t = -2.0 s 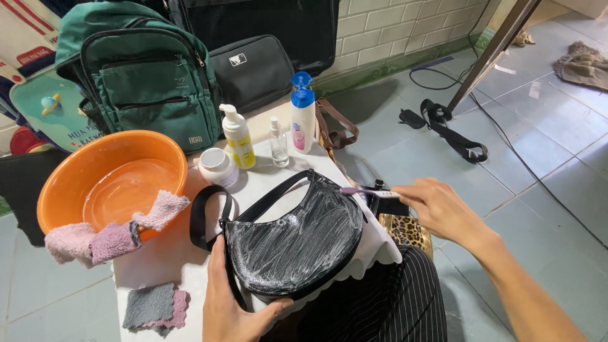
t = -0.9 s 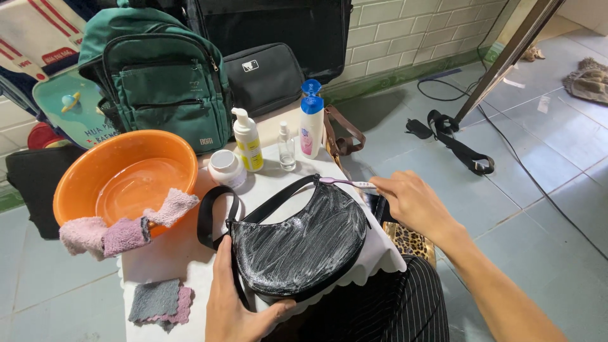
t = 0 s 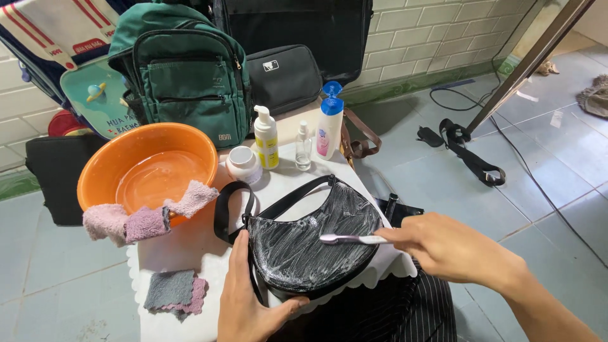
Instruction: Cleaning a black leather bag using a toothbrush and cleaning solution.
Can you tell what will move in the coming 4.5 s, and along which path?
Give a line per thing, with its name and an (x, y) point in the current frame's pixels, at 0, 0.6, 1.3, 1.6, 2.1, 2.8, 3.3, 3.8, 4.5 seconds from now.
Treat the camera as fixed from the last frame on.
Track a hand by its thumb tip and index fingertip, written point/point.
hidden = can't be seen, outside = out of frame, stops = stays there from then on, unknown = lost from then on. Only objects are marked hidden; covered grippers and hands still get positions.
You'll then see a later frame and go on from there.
purple and white toothbrush: (368, 239) (352, 263) (359, 223) (350, 232) (302, 250) (273, 237) (318, 290) (367, 249) (414, 269)
right hand: (410, 239)/(375, 228) (383, 262)/(367, 264) (373, 253)/(366, 252) (367, 260)/(357, 250) (316, 276)/(312, 256) (290, 260)/(285, 239) (347, 310)/(331, 288) (388, 274)/(370, 258) (435, 300)/(420, 271)

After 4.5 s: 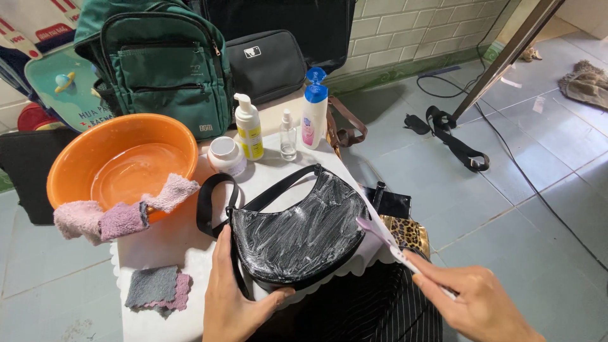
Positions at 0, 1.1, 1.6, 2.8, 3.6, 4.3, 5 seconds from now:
purple and white toothbrush: (398, 254) (352, 294) (343, 292) (352, 211) (354, 193) (360, 195) (297, 252)
right hand: (419, 284)/(404, 255) (362, 323)/(357, 303) (360, 326)/(354, 295) (372, 230)/(362, 216) (370, 213)/(363, 198) (378, 213)/(372, 197) (317, 278)/(305, 259)

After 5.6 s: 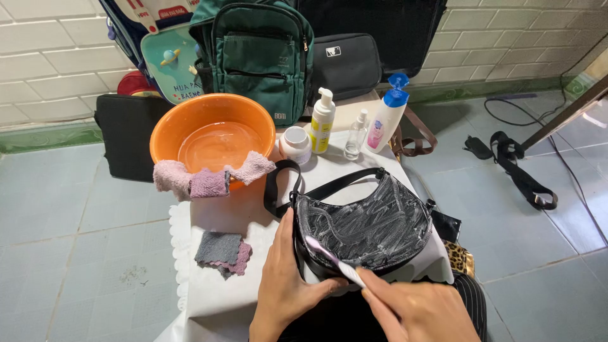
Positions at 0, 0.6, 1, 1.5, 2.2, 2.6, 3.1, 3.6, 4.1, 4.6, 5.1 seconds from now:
purple and white toothbrush: (346, 269) (341, 254) (359, 245) (363, 228) (348, 234) (365, 276) (439, 254) (456, 269) (447, 248) (460, 271) (461, 271)
right hand: (375, 290)/(364, 266) (368, 276)/(356, 253) (379, 268)/(368, 249) (377, 253)/(366, 240) (368, 260)/(358, 241) (401, 295)/(382, 265) (475, 278)/(457, 260) (484, 303)/(468, 275) (467, 285)/(453, 262) (486, 305)/(472, 280) (483, 303)/(473, 275)

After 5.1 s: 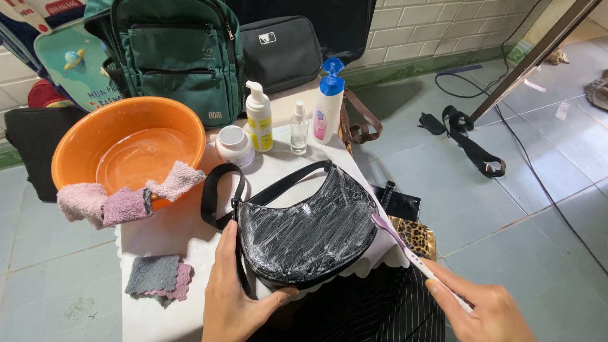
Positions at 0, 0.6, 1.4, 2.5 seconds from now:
purple and white toothbrush: (413, 257) (415, 239) (389, 226) (319, 263)
right hand: (435, 287)/(425, 259) (436, 265)/(424, 244) (409, 248)/(403, 232) (354, 278)/(332, 259)

